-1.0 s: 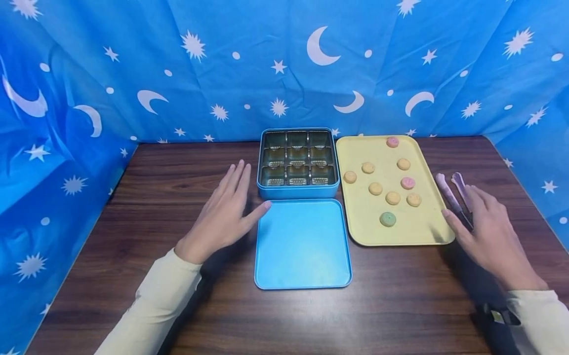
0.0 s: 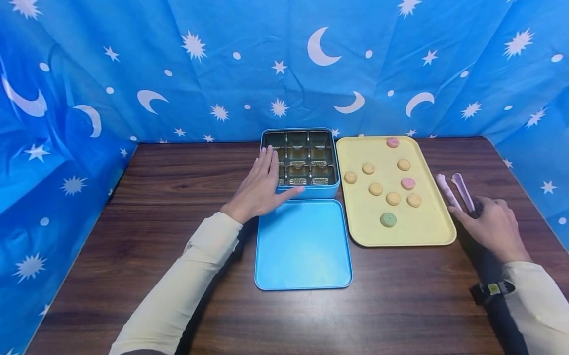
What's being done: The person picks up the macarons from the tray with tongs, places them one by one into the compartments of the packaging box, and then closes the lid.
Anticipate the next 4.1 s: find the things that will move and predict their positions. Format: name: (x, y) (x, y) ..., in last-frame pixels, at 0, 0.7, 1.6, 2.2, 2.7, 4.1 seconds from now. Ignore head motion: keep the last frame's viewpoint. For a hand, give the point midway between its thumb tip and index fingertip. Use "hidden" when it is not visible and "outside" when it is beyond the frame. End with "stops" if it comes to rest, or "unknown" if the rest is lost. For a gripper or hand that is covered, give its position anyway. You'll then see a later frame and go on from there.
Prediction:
pink-tipped tongs: (458, 196) (459, 194) (458, 193) (444, 205) (440, 208) (439, 208)
right hand: (444, 205) (447, 204) (450, 200) (437, 210) (432, 214) (431, 213)

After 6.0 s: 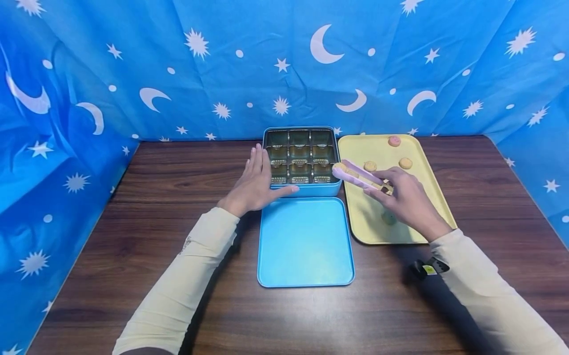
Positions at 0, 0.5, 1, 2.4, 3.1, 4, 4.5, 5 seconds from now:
pink-tipped tongs: (361, 177) (351, 177) (353, 176) (414, 216) (415, 223) (411, 224) (410, 218) (399, 213)
yellow macaron: (339, 168) (330, 169) (324, 179) stops
green macaron: (389, 217) (389, 217) (389, 217) (389, 217) (389, 217) (390, 215) (387, 210) (378, 205)
right hand: (356, 182) (346, 182) (349, 182) (405, 219) (408, 227) (407, 229) (403, 224) (393, 219)

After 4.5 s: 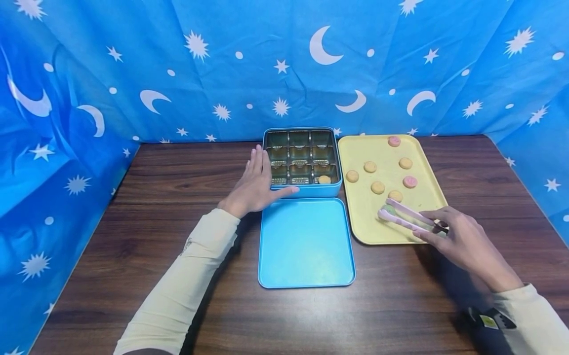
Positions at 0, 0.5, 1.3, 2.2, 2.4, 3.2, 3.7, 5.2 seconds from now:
pink-tipped tongs: (410, 218) (400, 213) (379, 194) (338, 174) (329, 173) (332, 171) (362, 170) (372, 181)
green macaron: (388, 210) (378, 205) (356, 188) (318, 169) (310, 169) (301, 181) stops
right hand: (404, 224) (394, 219) (372, 201) (333, 181) (326, 179) (327, 177) (355, 176) (365, 185)

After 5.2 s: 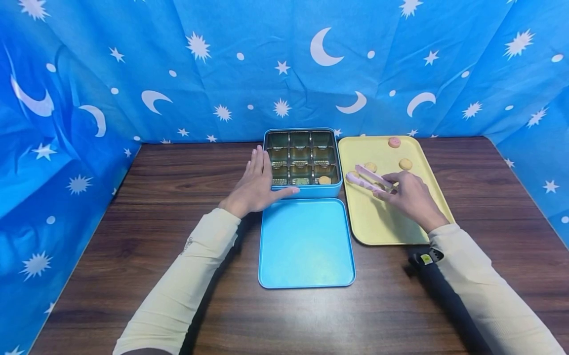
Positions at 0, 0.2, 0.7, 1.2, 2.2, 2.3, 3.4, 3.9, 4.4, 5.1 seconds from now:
pink-tipped tongs: (372, 181) (371, 183) (372, 182) (374, 174) (329, 170) (323, 171) (302, 176) (319, 166) (356, 157) (381, 164)
yellow macaron: (353, 176) (353, 176) (354, 175) (355, 166) (308, 164) (301, 164) (279, 182) stops
right hand: (366, 185) (365, 187) (366, 186) (367, 180) (325, 177) (319, 177) (297, 180) (315, 173) (349, 163) (373, 170)

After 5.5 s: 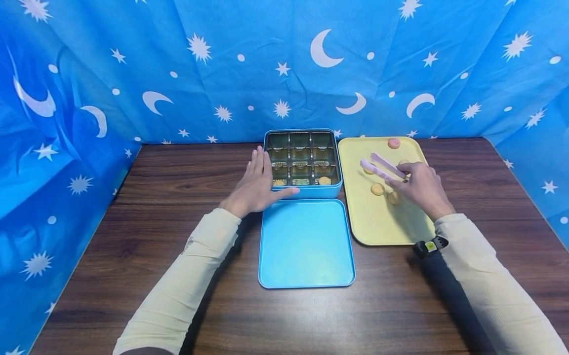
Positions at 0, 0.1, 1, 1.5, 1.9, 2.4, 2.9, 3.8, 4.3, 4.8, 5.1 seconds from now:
pink-tipped tongs: (384, 169) (385, 169) (384, 174) (385, 174) (386, 170) (380, 162) (365, 157) (346, 158) (346, 157) (367, 154) (384, 155)
yellow macaron: (368, 171) (368, 171) (370, 168) (371, 167) (372, 163) (365, 154) (350, 149) (329, 150) (324, 164) stops
right hand: (377, 176) (378, 176) (378, 180) (378, 180) (379, 177) (373, 169) (359, 164) (340, 163) (340, 163) (362, 161) (378, 162)

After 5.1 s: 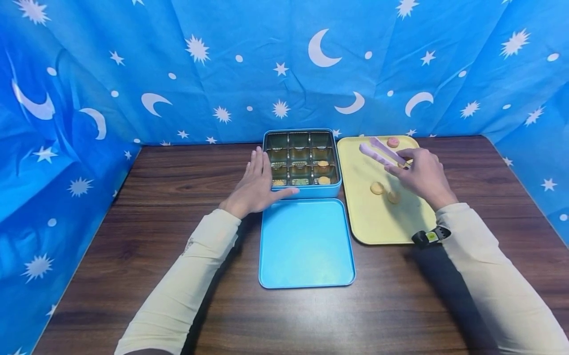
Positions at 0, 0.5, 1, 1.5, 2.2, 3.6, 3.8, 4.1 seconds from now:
pink-tipped tongs: (383, 154) (404, 157) (414, 164) (417, 168) (418, 168) (388, 152) (377, 150) (354, 149)
yellow macaron: (404, 164) (404, 164) (404, 164) (404, 164) (406, 162) (372, 145) (361, 144) (338, 141)
right hand: (377, 161) (397, 165) (407, 170) (410, 176) (412, 176) (380, 160) (370, 157) (349, 156)

